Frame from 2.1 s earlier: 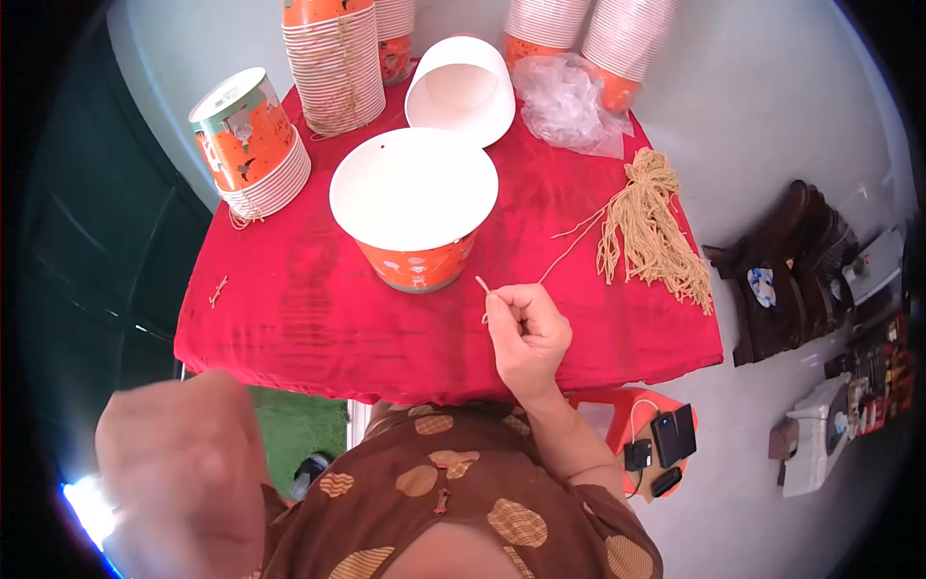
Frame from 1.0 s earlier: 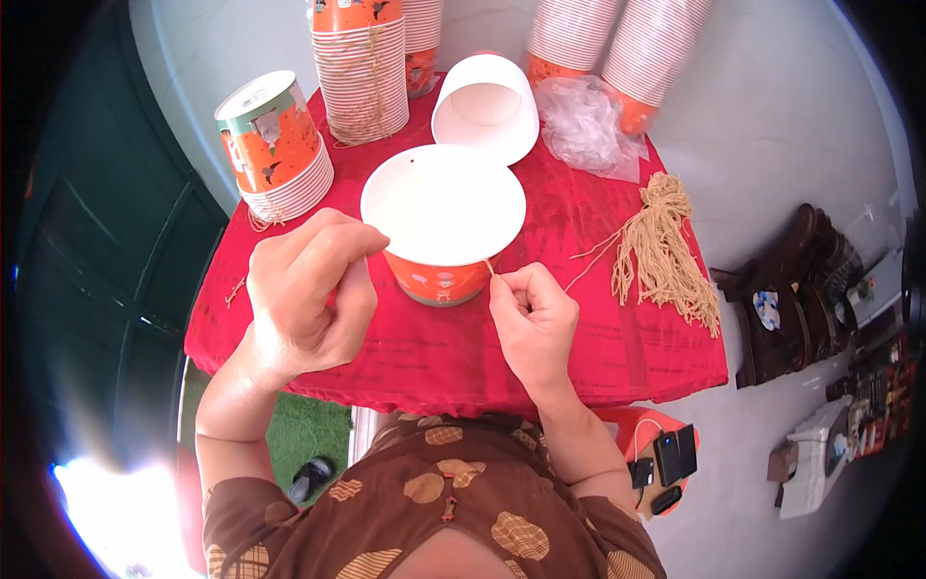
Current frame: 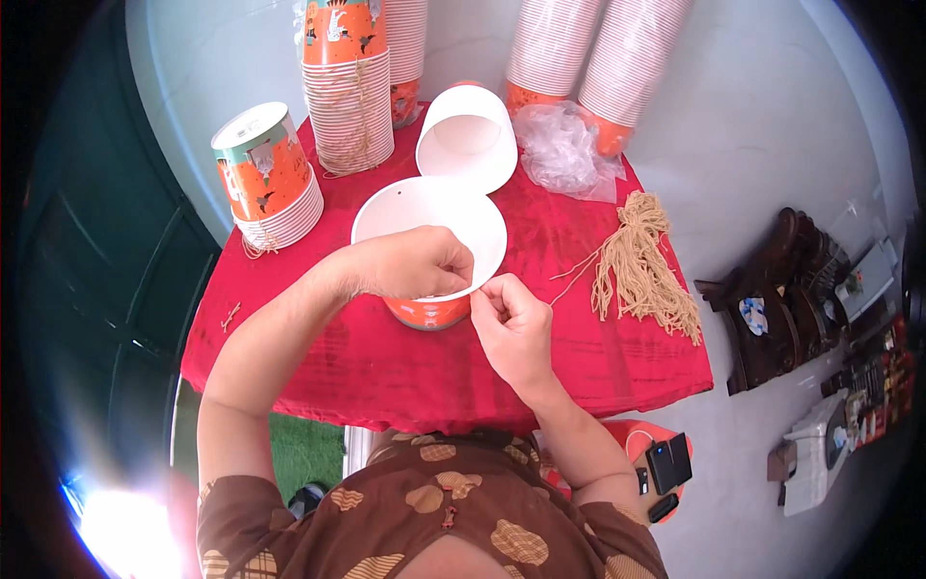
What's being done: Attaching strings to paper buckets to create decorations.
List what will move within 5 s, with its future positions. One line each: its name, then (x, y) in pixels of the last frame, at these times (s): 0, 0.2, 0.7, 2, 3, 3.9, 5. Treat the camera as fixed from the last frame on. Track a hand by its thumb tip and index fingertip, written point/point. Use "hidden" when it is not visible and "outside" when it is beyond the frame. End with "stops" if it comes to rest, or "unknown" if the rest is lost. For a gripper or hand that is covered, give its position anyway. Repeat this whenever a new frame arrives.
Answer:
orange Halloween paper bucket: (430, 246) (429, 244) (405, 221) (415, 227) (412, 227) (414, 226) (420, 221)
piece of tan twine: (553, 303) (542, 309) (510, 332) (516, 337) (520, 336) (437, 312) (424, 381)
left hand: (456, 289)/(457, 290) (456, 303)/(456, 304) (440, 278)/(437, 283) (447, 281)/(445, 282) (445, 280)/(447, 281) (454, 279)/(450, 277) (449, 272)/(448, 272)
right hand: (476, 293)/(483, 308) (489, 288)/(489, 324) (474, 266)/(474, 294) (463, 271)/(479, 282) (474, 285)/(477, 293) (437, 333)/(444, 331) (467, 267)/(468, 258)

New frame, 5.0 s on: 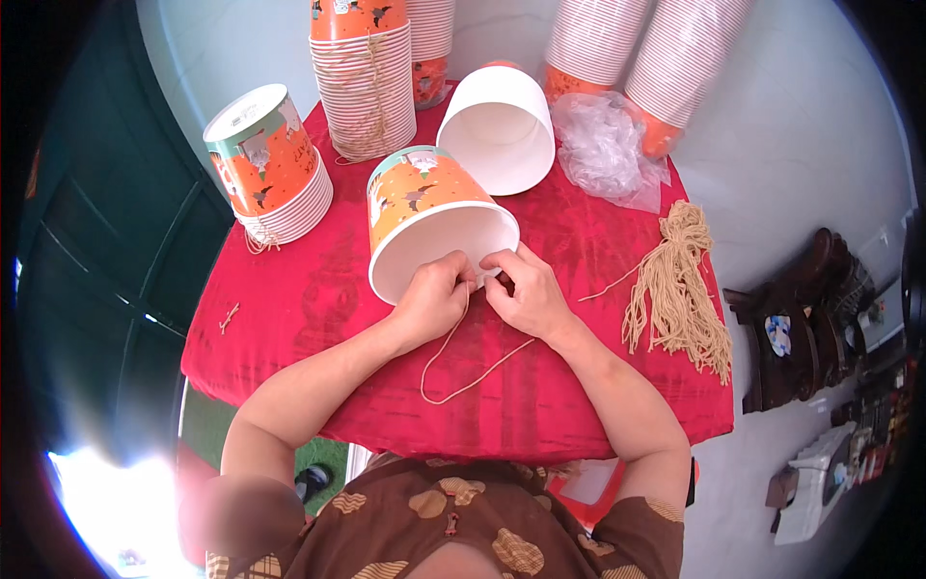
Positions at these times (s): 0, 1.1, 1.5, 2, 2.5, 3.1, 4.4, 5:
orange Halloween paper bucket: (438, 223) (430, 223) (434, 223) (434, 222) (432, 222) (432, 222) (426, 218) (420, 223)
left hand: (468, 282)/(467, 282) (470, 280)/(463, 277) (467, 281)/(468, 272) (463, 277)/(461, 267) (467, 278)/(459, 275) (458, 275)/(454, 271) (450, 268)/(447, 272) (462, 269)/(457, 276)
right hand: (489, 278)/(491, 268) (484, 277)/(481, 272) (486, 273)/(478, 261) (486, 272)/(476, 252) (486, 272)/(473, 258) (483, 283)/(483, 280) (487, 290)/(486, 286) (486, 289)/(485, 288)

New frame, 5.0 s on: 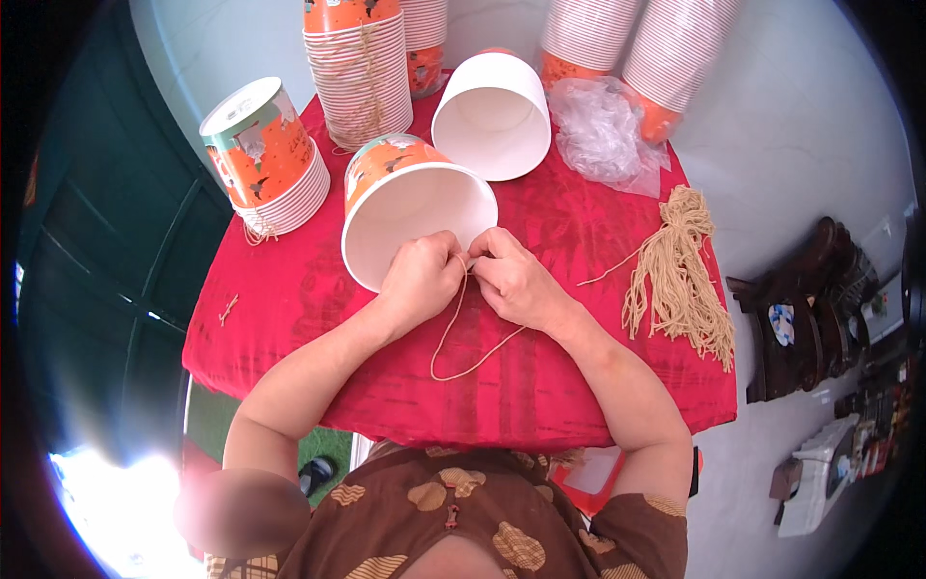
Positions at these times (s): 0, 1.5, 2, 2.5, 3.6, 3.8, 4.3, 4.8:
piece of tan twine: (434, 376) (438, 362) (438, 356) stops
left hand: (459, 255)/(454, 263) (459, 261)/(453, 262) (461, 258)/(457, 265) (465, 255)/(459, 266) (449, 257)/(450, 264) (450, 269)/(449, 263) stops
right hand: (483, 275)/(482, 273) (492, 265)/(497, 265) (491, 260)/(495, 254) (475, 271)/(478, 257) (470, 268)/(475, 267) (469, 268)/(474, 267) (470, 267)/(478, 262) (471, 271)/(475, 274)

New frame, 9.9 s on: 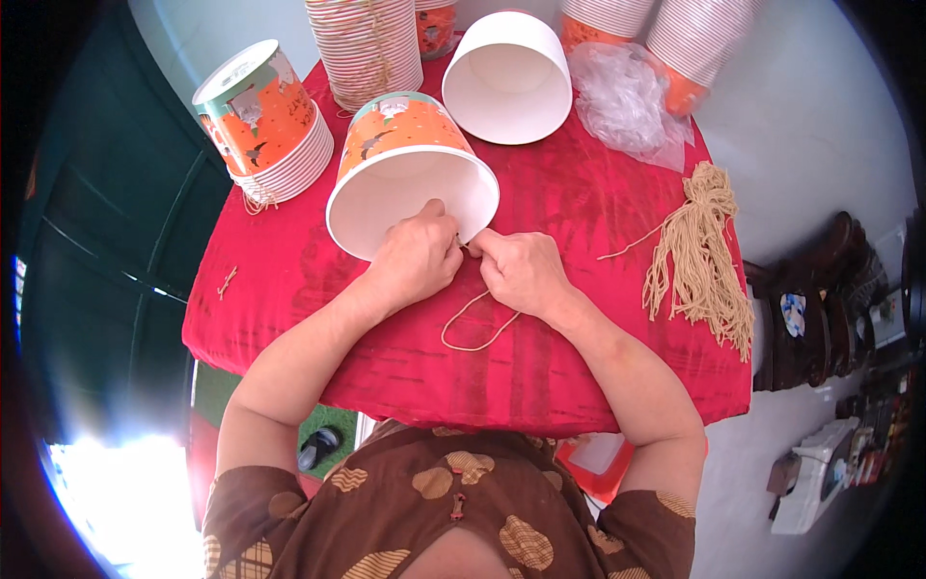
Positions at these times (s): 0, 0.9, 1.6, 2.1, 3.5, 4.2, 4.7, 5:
orange Halloween paper bucket: (411, 175) (413, 173) (420, 170) (498, 158) (373, 104) (428, 120) (421, 123) (419, 125)
piece of tan twine: (446, 327) (443, 325) (451, 322) (520, 283) (444, 205) (435, 235) stops
left hand: (449, 242)/(442, 243) (448, 238)/(441, 239) (453, 247)/(443, 247) (487, 303)/(458, 298) (401, 167)/(438, 184) (434, 197)/(459, 229) stops
right hand: (491, 253)/(481, 252) (481, 260)/(487, 263) (480, 222)/(492, 229) (579, 171)/(580, 162) (496, 236)/(498, 237) (557, 183)/(542, 164) (553, 184)/(537, 168) (559, 188)/(560, 185)

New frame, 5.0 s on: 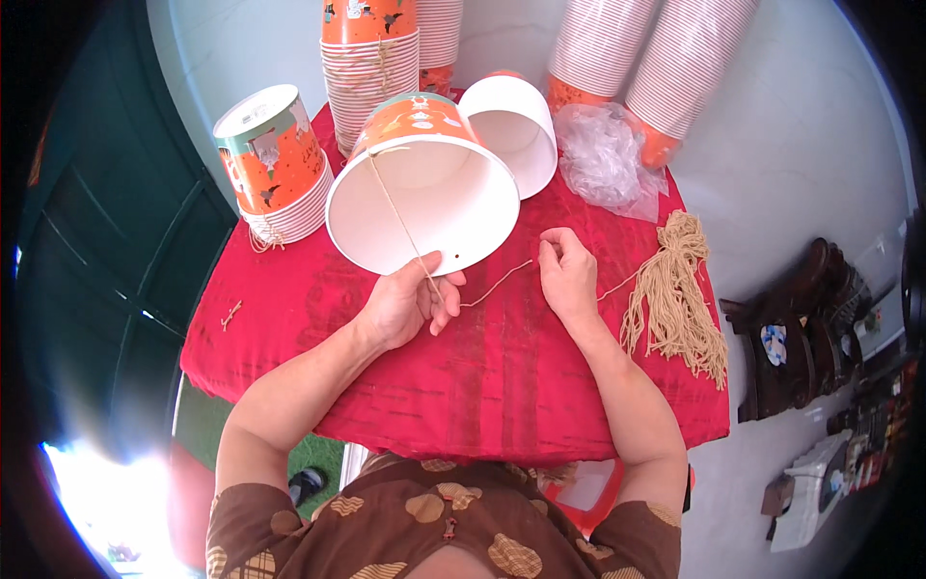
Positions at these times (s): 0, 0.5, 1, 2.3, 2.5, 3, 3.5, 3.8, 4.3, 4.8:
orange Halloween paper bucket: (422, 184) (444, 198) (420, 189) (389, 183) (372, 188) (424, 193) (432, 197) stops
piece of tan twine: (435, 289) (443, 302) (438, 293) (418, 269) (411, 279) (409, 287) (413, 293) (412, 292) (420, 295) (425, 280)
left hand: (432, 250)/(457, 280) (448, 267)/(469, 301) (437, 258)/(464, 292) (416, 242)/(456, 261) (403, 236)/(419, 297) (415, 252)/(412, 335) (423, 258)/(416, 342) (422, 258)/(418, 343) (434, 262)/(438, 343) (433, 256)/(468, 279)
right hand: (543, 242)/(544, 239) (505, 267)/(527, 271) (512, 262)/(518, 263) (485, 276)/(480, 283) (484, 276)/(486, 281) (469, 295)/(474, 297) (468, 296)/(474, 300) (469, 296)/(475, 300) (473, 290)/(475, 293) (484, 271)/(478, 290)

